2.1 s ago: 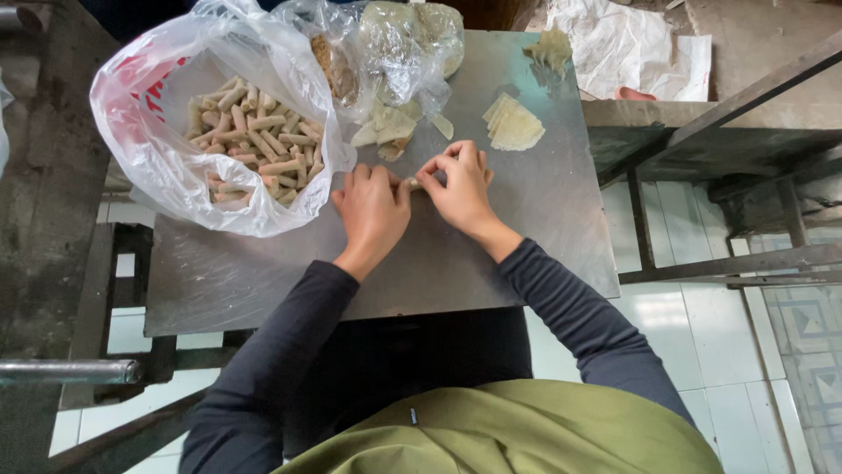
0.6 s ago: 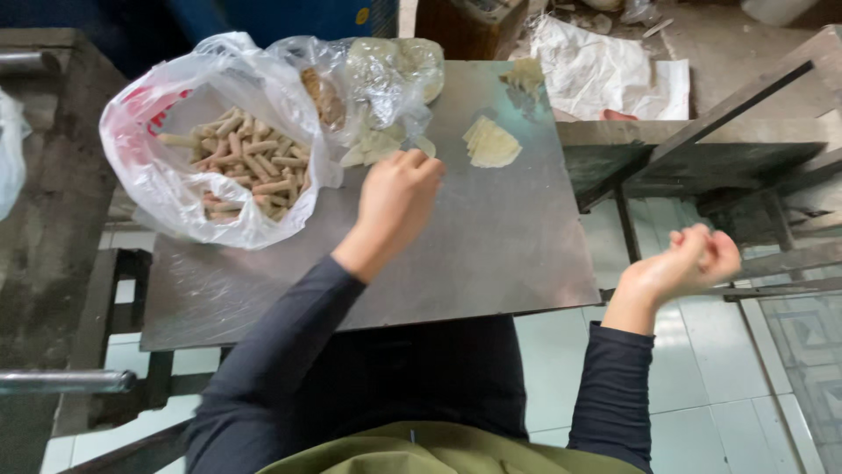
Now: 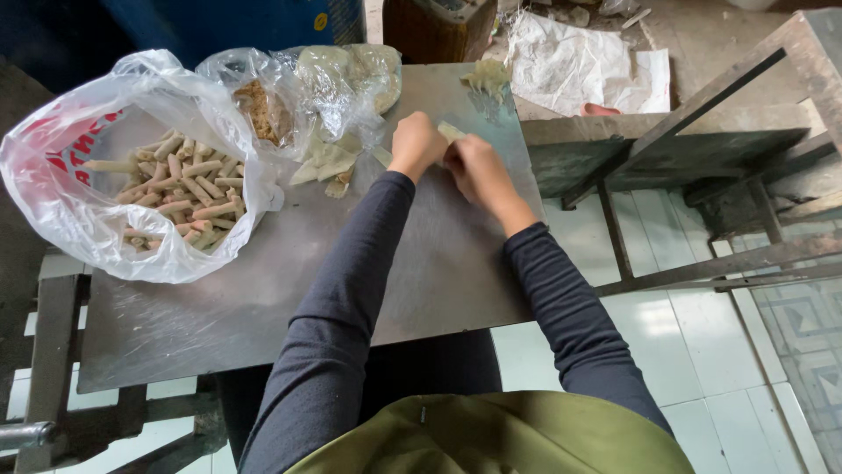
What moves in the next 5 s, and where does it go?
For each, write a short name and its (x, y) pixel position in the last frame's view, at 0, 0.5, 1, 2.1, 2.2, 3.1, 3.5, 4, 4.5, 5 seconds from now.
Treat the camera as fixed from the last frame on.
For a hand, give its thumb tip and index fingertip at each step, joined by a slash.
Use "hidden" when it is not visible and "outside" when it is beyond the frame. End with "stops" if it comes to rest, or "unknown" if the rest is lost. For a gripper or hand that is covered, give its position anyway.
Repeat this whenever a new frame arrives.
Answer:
triangular pastry wrapper: (451, 133) (502, 135) (423, 208) stops
triangular pastry wrapper: hidden (437, 147) (371, 236) (382, 207) stops
triangular pastry wrapper: hidden hidden hidden (368, 243) (394, 243) (415, 253) stops
triangular pastry wrapper: hidden hidden hidden (358, 248) (370, 248) (348, 255) (338, 258) (326, 252) stops
small wrapper scrap: (383, 157) (383, 157) (383, 157) (383, 157) (383, 157) (387, 158) (388, 159) (383, 157) (416, 248) hidden
left hand: (440, 140)/(431, 134) (438, 138)/(438, 133) (367, 233)/(370, 223) (347, 242)/(365, 244) (348, 242)/(367, 240) (337, 251)/(338, 234) (320, 256)/(333, 234) (379, 280)/(374, 264) (394, 269)/(390, 253) (195, 233)/(192, 207)
right hand: (452, 160)/(449, 156) (509, 119)/(503, 115) (392, 260)/(400, 228) (378, 261)/(377, 254) (405, 230)/(404, 227) (392, 160)/(400, 155) (396, 154)/(398, 149) (395, 151)/(394, 146) (422, 242)/(420, 235) (294, 118)/(276, 111)

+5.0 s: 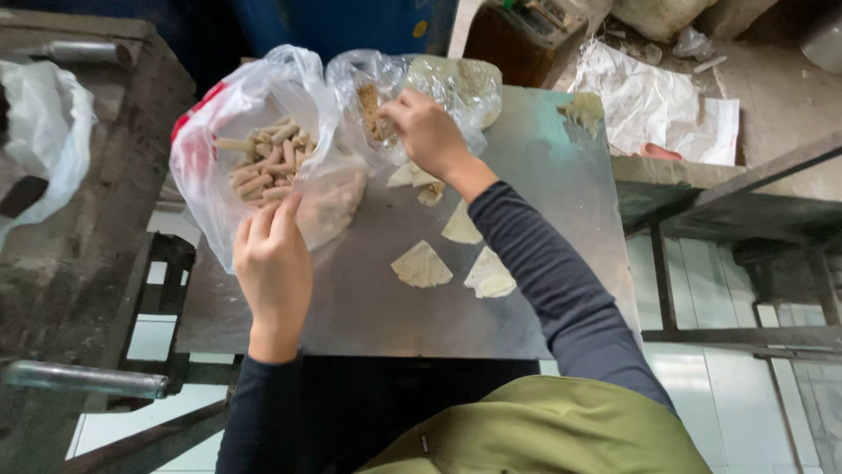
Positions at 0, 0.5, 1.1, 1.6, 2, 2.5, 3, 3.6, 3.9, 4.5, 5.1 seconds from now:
clear plastic spoon: hidden (377, 103) (384, 93) (457, 139) (513, 265) (512, 277) (495, 185) hidden hidden hidden hidden
left hand: (294, 220)/(297, 194) (406, 281)/(402, 258) (483, 287)/(473, 287) (471, 284)/(460, 261) (467, 293)/(455, 266) (465, 296)/(456, 267) (447, 292)/(450, 270) (459, 286)/(456, 282) (450, 289)/(457, 269) (470, 285)/(474, 278) (470, 292)/(477, 284)
right hand: (396, 124)/(381, 115) (381, 85)/(379, 83) (402, 63)/(393, 76) (511, 125)/(499, 133) (553, 252)/(542, 255) (550, 270)/(540, 268) (545, 187)/(533, 183) (505, 231)/(505, 224) (511, 284)/(520, 276) (502, 287)/(508, 274) (492, 300)/(485, 279)

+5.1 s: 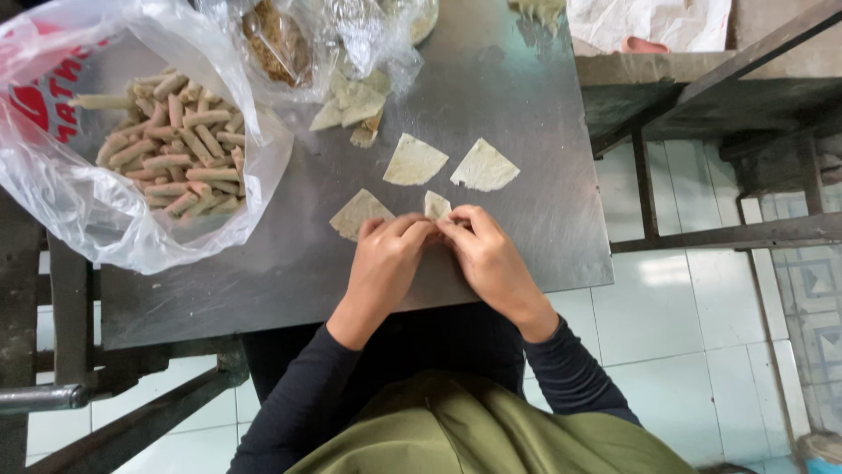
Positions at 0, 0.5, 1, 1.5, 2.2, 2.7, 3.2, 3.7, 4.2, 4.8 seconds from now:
triangular pastry wrapper: (484, 167) (484, 167) (484, 167) (484, 167) (484, 167) (484, 167) (461, 184) (417, 221) stops
triangular pastry wrapper: (437, 211) (430, 214) (433, 207) (434, 203) (431, 204) (432, 194) hidden hidden hidden hidden
left hand: (426, 238)/(431, 229) (428, 221)/(425, 215) (428, 218)/(420, 221) (429, 212)/(424, 215) (418, 206)/(410, 199) (432, 200)/(423, 194) (201, 115)/(160, 129) (381, 213)/(372, 196) (353, 219)/(340, 218) (353, 226)/(349, 215)
right hand: (451, 243)/(441, 222) (442, 217)/(446, 207) (443, 216)/(451, 208) (443, 211)/(448, 206) (438, 198)/(448, 187) (467, 146)/(481, 132) (474, 179)/(482, 172) (402, 128)/(400, 123) (302, 35)/(303, 35) (302, 30)/(298, 28)

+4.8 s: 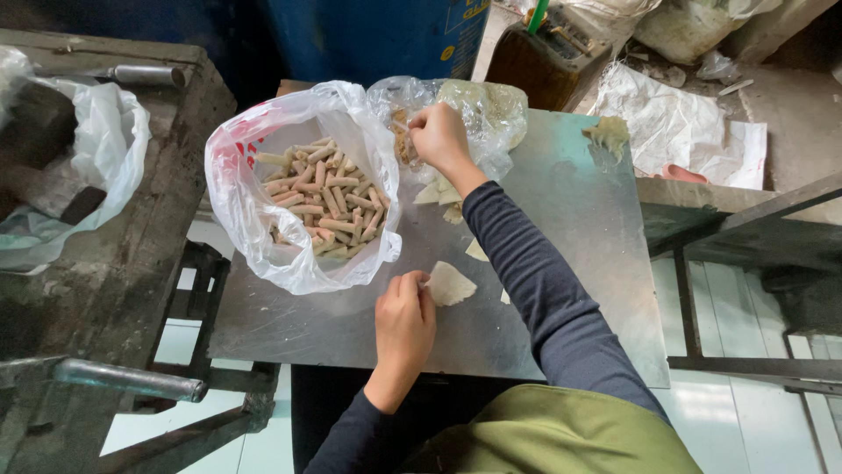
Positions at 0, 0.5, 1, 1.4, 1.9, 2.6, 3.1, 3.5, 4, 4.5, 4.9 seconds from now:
triangular pastry wrapper: (449, 283) (449, 283) (455, 300) (452, 301) (454, 292) (446, 288) (448, 284) (442, 281) stops
clear plastic spoon: (405, 128) (438, 146) (474, 285) (470, 290) (487, 293) (410, 147) stops
left hand: (424, 289)/(423, 278) (424, 289)/(415, 274) (417, 295)/(410, 271) (418, 291)/(409, 269) (426, 296)/(415, 273) (434, 307)/(431, 292) (435, 312)/(434, 298) (427, 308)/(430, 305) (435, 297)/(430, 289) (433, 302)/(426, 303) (432, 289)/(429, 287)
right hand: (412, 128)/(409, 126) (465, 159)/(460, 153) (511, 293)/(502, 287) (511, 302)/(493, 289) (546, 313)/(522, 303) (468, 277)/(473, 264) (468, 290)/(474, 288) (454, 301)/(457, 289) (451, 298)/(444, 288) (445, 298)/(449, 289) (444, 291)/(449, 281)

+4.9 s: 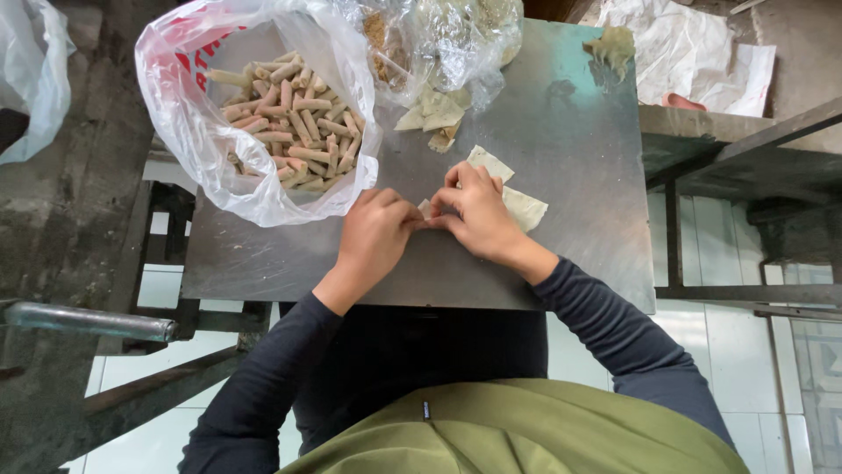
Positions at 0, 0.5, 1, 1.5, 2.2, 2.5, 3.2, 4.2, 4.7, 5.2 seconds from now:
triangular pastry wrapper: (488, 165) (488, 165) (488, 165) (488, 165) (447, 174) (448, 185) (450, 179) (442, 180) stops
triangular pastry wrapper: (424, 215) (424, 209) (424, 200) (416, 191) (329, 112) hidden hidden hidden hidden hidden
clear plastic spoon: (388, 62) (388, 62) (388, 62) (388, 62) (388, 62) (388, 62) hidden hidden hidden (392, 32)
left hand: (419, 223)/(416, 221) (415, 214)/(412, 208) (414, 196)/(404, 193) (415, 183)/(408, 181) (323, 133)/(320, 123) (294, 106)/(263, 64) (433, 187)/(423, 180) (425, 188)/(421, 183) (424, 184)/(420, 180) (413, 185)/(412, 175)
right hand: (431, 224)/(436, 214) (431, 214)/(436, 207) (431, 197)/(438, 192) (478, 174)/(488, 164) (451, 187)/(456, 178) (410, 85)/(422, 66) (398, 30)/(400, 25) (397, 36)/(391, 25) (360, 5)/outside (404, 1)/(400, 6)

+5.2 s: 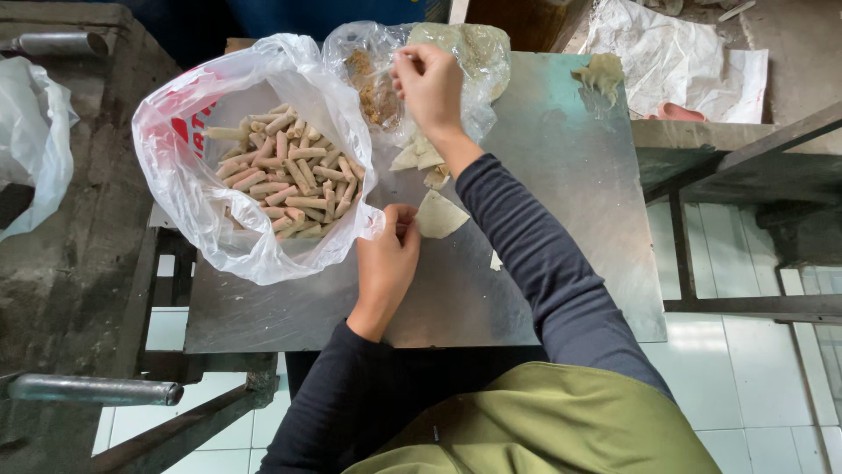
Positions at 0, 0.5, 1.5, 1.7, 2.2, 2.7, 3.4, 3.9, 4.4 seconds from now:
clear plastic spoon: (384, 76) (459, 156) (453, 129) hidden hidden hidden hidden hidden hidden
left hand: (412, 223)/(410, 213) (416, 226)/(412, 216) (415, 221)/(416, 213) (421, 225)/(422, 213) (432, 231)/(432, 227) (433, 231)/(429, 228) (432, 240)/(431, 230) (426, 224)/(419, 217) (428, 216)/(422, 211)
right hand: (394, 48)/(390, 52) (506, 144)/(496, 143) (492, 126)/(485, 120) (395, 96)/(395, 61) (460, 223)/(468, 213) (458, 224)/(465, 216) (444, 235)/(441, 223) (439, 217)/(443, 206) (441, 214)/(447, 207)

